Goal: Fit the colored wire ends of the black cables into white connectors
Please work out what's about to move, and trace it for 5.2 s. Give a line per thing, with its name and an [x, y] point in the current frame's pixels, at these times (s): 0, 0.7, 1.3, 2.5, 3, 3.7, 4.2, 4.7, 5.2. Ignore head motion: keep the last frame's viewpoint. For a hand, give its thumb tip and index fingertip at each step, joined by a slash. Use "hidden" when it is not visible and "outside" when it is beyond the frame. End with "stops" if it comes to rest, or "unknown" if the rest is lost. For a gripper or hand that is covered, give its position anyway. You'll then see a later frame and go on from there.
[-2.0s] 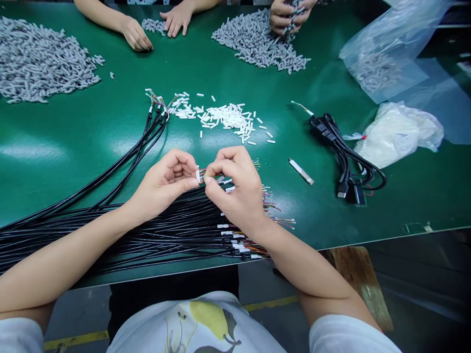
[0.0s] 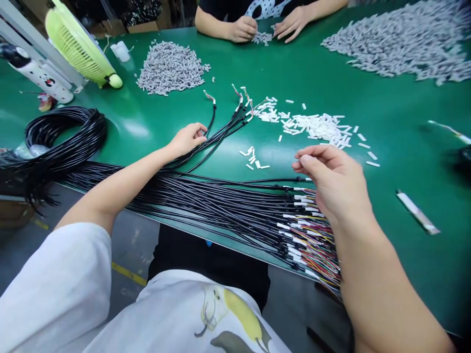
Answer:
black cable with colored wire ends: hidden [257, 136] [279, 193] [261, 200] [262, 200] [262, 202] [272, 206] [283, 189] [282, 190]
left hand: [205, 139]/[206, 134] [220, 163]/[215, 166] [249, 201]/[252, 204] [275, 168]/[273, 171] [280, 166]/[266, 171] [276, 175]/[266, 171] [268, 178]/[259, 177] [262, 164]/[264, 164] [263, 165]/[267, 165]
right hand: [301, 157]/[301, 155] [275, 176]/[254, 164] [278, 175]/[268, 187] [255, 187]/[252, 194] [257, 187]/[252, 193] [255, 190]/[250, 199] [259, 176]/[262, 193] [287, 163]/[285, 168] [286, 164]/[281, 167]

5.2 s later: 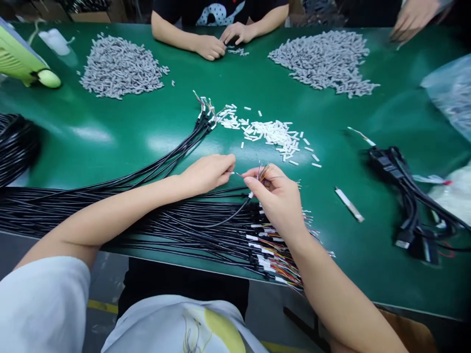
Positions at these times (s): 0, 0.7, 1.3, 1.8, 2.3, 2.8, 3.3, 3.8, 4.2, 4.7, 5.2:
black cable with colored wire ends: [245, 203] [241, 212] [240, 215] [239, 217] [244, 202] [249, 196] [247, 201] [245, 200] [244, 198] [246, 208] [248, 219]
small white connector: [232, 172] [220, 185] [227, 192] [229, 194] [228, 183] [238, 171] [234, 175] [232, 174] [230, 173] [233, 176] hidden
left hand: [227, 175]/[231, 174] [224, 191]/[225, 181] [231, 197]/[231, 190] [231, 202]/[232, 194] [235, 185]/[227, 181] [241, 173]/[234, 173] [239, 177]/[232, 178] [235, 175]/[228, 176] [232, 173]/[226, 174] [237, 173]/[229, 177] [243, 179]/[243, 173]
right hand: [245, 177]/[242, 180] [238, 189]/[238, 194] [242, 189]/[238, 196] [241, 189]/[237, 197] [243, 182]/[242, 181] [264, 168]/[261, 172] [249, 179]/[258, 176] [258, 168]/[250, 173] [257, 167]/[253, 173] [252, 174]/[253, 180] [240, 190]/[245, 193]

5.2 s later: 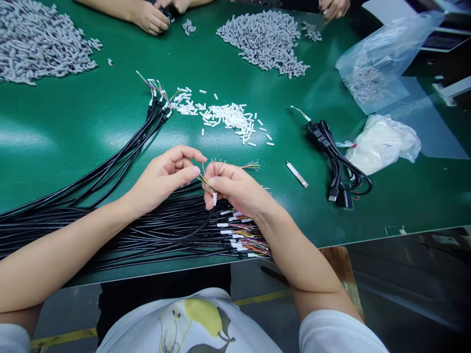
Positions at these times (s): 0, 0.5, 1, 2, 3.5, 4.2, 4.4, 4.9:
black cable with colored wire ends: [213, 210] [212, 211] [212, 193] [218, 205] [216, 189] [213, 185] stops
small white connector: hidden hidden hidden [201, 173] [196, 167] [193, 166] stops
left hand: [202, 170]/[202, 163] [203, 173]/[199, 172] [192, 161]/[186, 166] [204, 180]/[205, 171] [200, 166]/[192, 166] [196, 164]/[195, 165] stops
right hand: [201, 182]/[207, 184] [200, 180]/[207, 183] [219, 154]/[215, 170] [212, 177]/[212, 184] [215, 161]/[214, 162] [221, 157]/[225, 160] [223, 156]/[224, 158] [214, 169]/[212, 172]

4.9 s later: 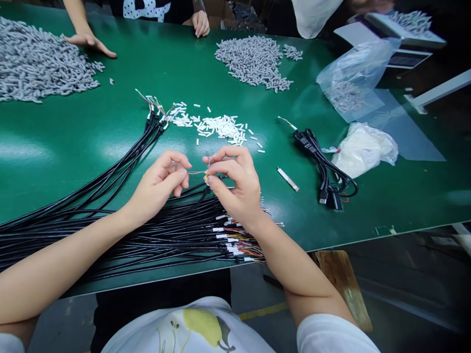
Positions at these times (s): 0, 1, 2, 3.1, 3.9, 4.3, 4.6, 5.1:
black cable with colored wire ends: [205, 191] [207, 195] [215, 205] [211, 196] [212, 194] [211, 193] [210, 192] [212, 198]
small white connector: [187, 173] [194, 175] [194, 179] [196, 181] [195, 180] [194, 175] [194, 173] hidden
left hand: [189, 172]/[190, 168] [197, 174]/[190, 174] [199, 179]/[197, 177] [206, 184]/[194, 179] [203, 183]/[198, 176] [196, 172]/[194, 176] [198, 173]/[195, 174] [197, 180]/[195, 183]
right hand: [207, 176]/[205, 178] [202, 179]/[206, 181] [210, 182]/[209, 187] [203, 182]/[203, 187] [201, 182]/[203, 184] [213, 163]/[207, 169] [210, 170]/[209, 174] [204, 183]/[204, 186]

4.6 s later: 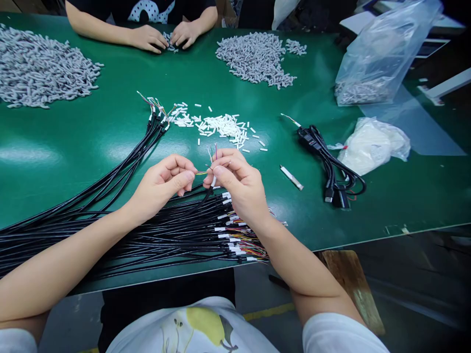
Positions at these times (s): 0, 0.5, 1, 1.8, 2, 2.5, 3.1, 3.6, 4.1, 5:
black cable with colored wire ends: [210, 192] [213, 198] [214, 200] [217, 202] [217, 201] [216, 202] [216, 202] [216, 204] [209, 187] [212, 191]
small white connector: [194, 174] hidden hidden [195, 182] [195, 182] [195, 183] [194, 184] [196, 186] [186, 170] [193, 178]
left hand: [198, 174]/[195, 175] [197, 181]/[195, 184] [194, 180]/[200, 173] [201, 185]/[199, 181] [199, 182]/[198, 176] [202, 185]/[197, 183] [201, 185]/[196, 186] [201, 190]/[196, 187] [195, 173]/[189, 169] [198, 177]/[191, 176]
right hand: [209, 170]/[209, 174] [204, 183]/[204, 186] [203, 184]/[206, 190] [206, 187]/[207, 191] [209, 185]/[207, 191] [209, 182]/[205, 189] [208, 182]/[205, 190] [204, 184]/[203, 192] [220, 160]/[219, 163] [204, 182]/[207, 185]

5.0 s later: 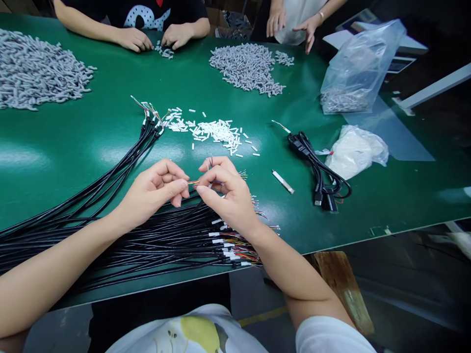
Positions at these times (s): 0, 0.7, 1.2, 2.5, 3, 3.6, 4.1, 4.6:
small white connector: [187, 183] [189, 184] [180, 175] [189, 180] [181, 172] [182, 175] [184, 180] [189, 181]
left hand: [191, 183]/[185, 181] [196, 187]/[194, 178] [186, 176]/[183, 173] [191, 183]/[192, 178] [184, 170]/[183, 171] [185, 172]/[186, 173] [192, 186]/[195, 178] [194, 181]/[188, 183]
right hand: [198, 188]/[200, 191] [201, 187]/[202, 191] [217, 171]/[216, 175] [203, 183]/[198, 187] [216, 167]/[214, 171] [208, 173]/[213, 177] [199, 182]/[200, 187] [192, 188]/[197, 186]

